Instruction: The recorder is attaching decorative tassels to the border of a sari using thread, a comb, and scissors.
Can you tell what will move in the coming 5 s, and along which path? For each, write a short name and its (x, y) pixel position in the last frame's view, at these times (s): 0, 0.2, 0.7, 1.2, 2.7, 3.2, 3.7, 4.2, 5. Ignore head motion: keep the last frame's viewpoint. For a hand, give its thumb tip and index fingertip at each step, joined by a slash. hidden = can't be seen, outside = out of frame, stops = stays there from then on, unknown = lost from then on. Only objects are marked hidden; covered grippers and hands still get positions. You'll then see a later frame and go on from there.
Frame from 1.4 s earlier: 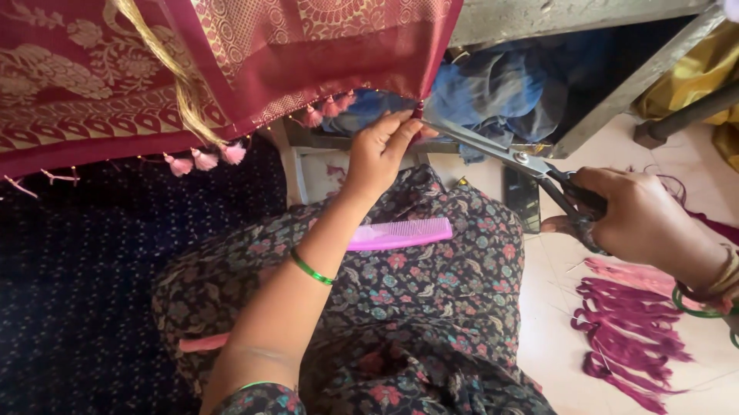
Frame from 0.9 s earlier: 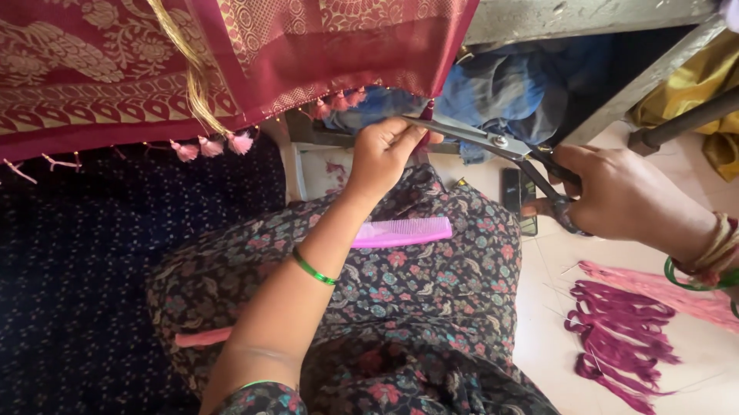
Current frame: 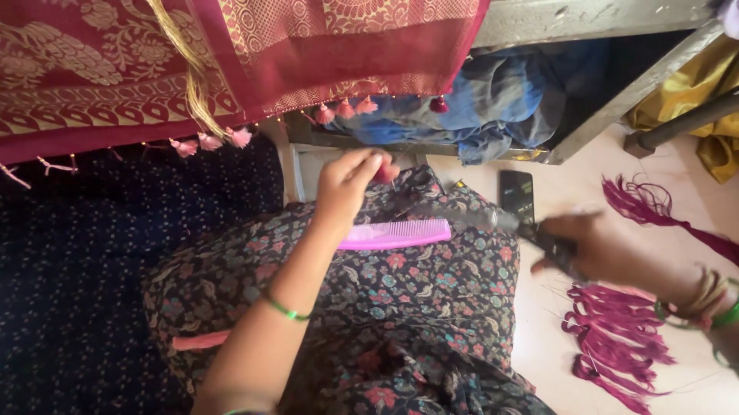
black-handled metal scissors: (506, 222) (464, 295) (462, 303) stops
pink plastic comb: (396, 234) (396, 234) (396, 234) (396, 234) (392, 224) (435, 247) (643, 229) (499, 227) (516, 212)
magenta thread bundle: (385, 173) (374, 247) (346, 268) (354, 172) (367, 239) (348, 212) (580, 168) (518, 226) (501, 227)
left hand: (377, 159)/(389, 161) (365, 236)/(377, 246) (336, 290)/(349, 291) (301, 185)/(309, 177) (350, 210)/(356, 201) (346, 182)/(350, 175) (544, 194)/(548, 190) (470, 243)/(471, 244) (461, 247)/(461, 248)
right hand: (531, 271)/(535, 246) (510, 320)/(496, 301) (382, 250)/(362, 244) (409, 141)/(399, 128) (412, 222)/(402, 194) (500, 263)/(484, 249) (622, 271)/(635, 264) (553, 254)/(559, 255) (547, 248)/(553, 244)

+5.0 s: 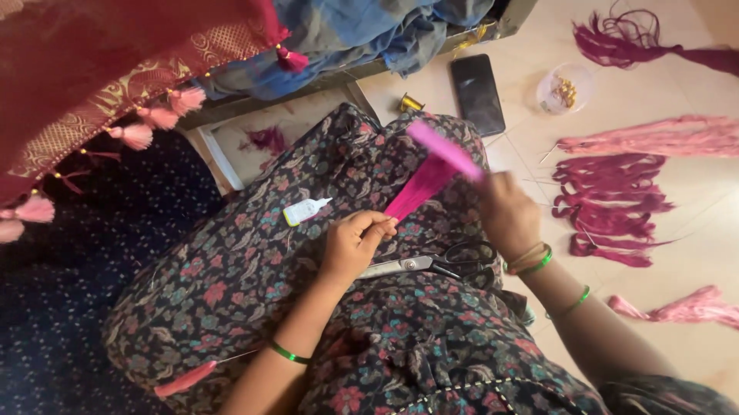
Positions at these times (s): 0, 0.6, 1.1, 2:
pink plastic comb: (446, 151) (405, 204) (463, 152) (353, 293)
magenta thread bundle: (420, 188) (419, 183) (419, 189) (185, 198)
left hand: (389, 222)/(390, 221) (379, 224)/(379, 225) (377, 229)/(380, 226) (277, 244)/(273, 237)
right hand: (489, 182)/(493, 175) (480, 198)/(473, 189) (494, 198)/(489, 188) (362, 241)/(346, 222)

